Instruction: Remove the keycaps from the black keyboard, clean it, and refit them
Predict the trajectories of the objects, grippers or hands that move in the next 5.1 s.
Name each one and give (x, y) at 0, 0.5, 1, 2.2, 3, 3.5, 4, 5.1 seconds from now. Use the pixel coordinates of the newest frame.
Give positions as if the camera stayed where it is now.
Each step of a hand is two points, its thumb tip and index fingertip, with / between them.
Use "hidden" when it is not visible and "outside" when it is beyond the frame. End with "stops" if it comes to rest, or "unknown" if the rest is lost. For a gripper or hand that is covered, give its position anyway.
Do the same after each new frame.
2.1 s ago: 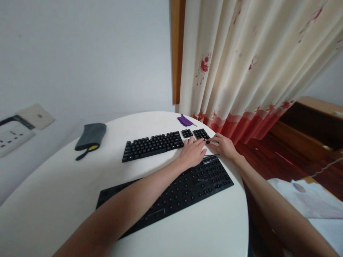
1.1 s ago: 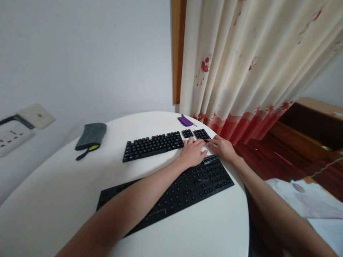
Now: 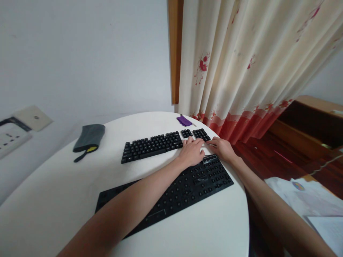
gray and yellow cleaning cloth: (89, 138) (89, 138) (89, 138) (89, 138) (89, 138) (93, 135) (88, 138) (147, 210)
small black keycap puller: hidden hidden (232, 122) (194, 112) (189, 116) (190, 120) (191, 124) (191, 124)
left hand: (203, 151)/(205, 143) (203, 151)/(206, 142) (186, 121)/(191, 117) (95, 169)/(101, 176) (96, 167)/(102, 172) (98, 141)/(87, 131) (76, 144)/(80, 137) (125, 192)/(127, 175)
right hand: (209, 145)/(205, 143) (210, 146)/(206, 143) (228, 123)/(221, 118) (192, 113)/(192, 116) (193, 116)/(192, 117) (155, 128)/(153, 130) (143, 173)/(141, 176) (128, 192)/(132, 183)

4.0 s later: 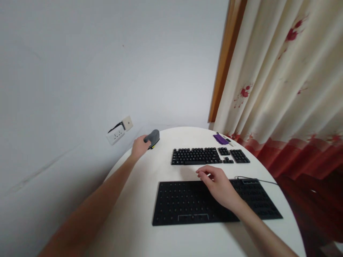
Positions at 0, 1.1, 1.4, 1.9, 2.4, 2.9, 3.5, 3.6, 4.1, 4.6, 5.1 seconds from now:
gray and yellow cleaning cloth: (152, 138) (196, 204) (201, 196) (199, 197) (201, 195) (201, 189) (178, 191) (179, 191) (175, 206) (183, 190) (186, 188)
left hand: (150, 141)/(150, 137) (188, 181)/(187, 170) (179, 170)/(180, 166) (174, 167)/(176, 168) (176, 169)/(177, 171) (162, 181)/(163, 183) (160, 185)/(163, 185) (161, 185)/(163, 185) (162, 185)/(164, 184) (161, 185)/(163, 186) (161, 185)/(162, 186)
right hand: (200, 171)/(196, 174) (189, 182)/(189, 177) (195, 176)/(195, 172) (195, 177)/(195, 172) (197, 174)/(197, 171) (194, 173)/(196, 167) (167, 197)/(161, 196) (169, 201)/(161, 201) (163, 223)/(155, 226) (175, 194)/(166, 193) (182, 193)/(171, 188)

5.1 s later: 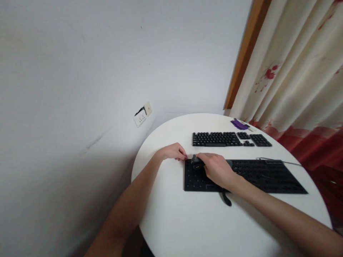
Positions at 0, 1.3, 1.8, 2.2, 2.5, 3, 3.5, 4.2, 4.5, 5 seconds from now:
gray and yellow cleaning cloth: (209, 163) (221, 175) (220, 170) (187, 237) (201, 163) (199, 186) (210, 167) (223, 166) (215, 166) (218, 164)
right hand: (207, 166)/(196, 162) (219, 180)/(203, 171) (218, 174)/(208, 166) outside (207, 169)/(193, 153) (189, 199)/(177, 192) (207, 169)/(198, 168) (217, 167)/(208, 165) (211, 171)/(199, 168) (215, 168)/(202, 164)

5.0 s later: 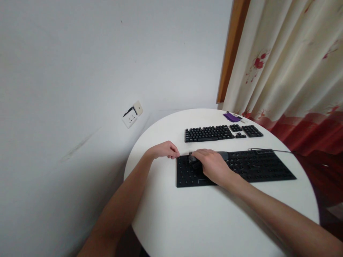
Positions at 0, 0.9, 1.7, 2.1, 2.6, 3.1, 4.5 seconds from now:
gray and yellow cleaning cloth: (208, 159) (207, 155) (218, 156) (237, 152) (244, 156) (240, 155) (242, 146)
right hand: (206, 163)/(193, 160) (198, 159)/(192, 157) (214, 159)/(201, 154) (229, 150)/(219, 145) (237, 152)/(227, 149) (233, 154)/(221, 150) (238, 146)/(225, 136)

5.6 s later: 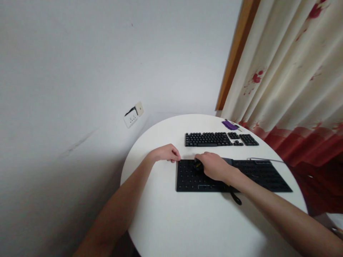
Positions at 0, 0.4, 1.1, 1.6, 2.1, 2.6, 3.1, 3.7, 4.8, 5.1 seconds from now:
gray and yellow cleaning cloth: (214, 166) (227, 167) (259, 170) (272, 170) (287, 173) (279, 167) (281, 169) (278, 171) (199, 165) (198, 166)
right hand: (207, 165)/(198, 162) (222, 165)/(211, 162) (256, 166)/(241, 161) (272, 168)/(254, 161) (289, 170)/(270, 161) (285, 168)/(265, 157) (277, 167)/(261, 156) (265, 163)/(257, 156) (193, 174)/(179, 170) (189, 177)/(179, 172)

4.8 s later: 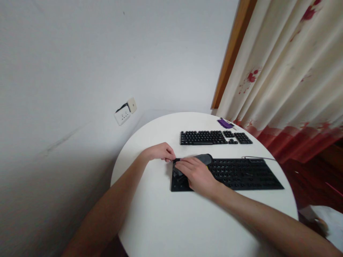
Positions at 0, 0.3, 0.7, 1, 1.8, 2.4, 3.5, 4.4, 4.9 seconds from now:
gray and yellow cleaning cloth: (195, 164) (193, 165) (204, 167) (194, 167) (201, 169) (208, 167) (219, 169) (212, 169) (227, 173)
right hand: (188, 174)/(174, 170) (184, 177)/(173, 172) (197, 174)/(185, 170) (181, 177)/(172, 173) (188, 177)/(180, 170) (201, 172)/(189, 164) (211, 172)/(200, 169) (203, 174)/(193, 168) (220, 168)/(214, 168)

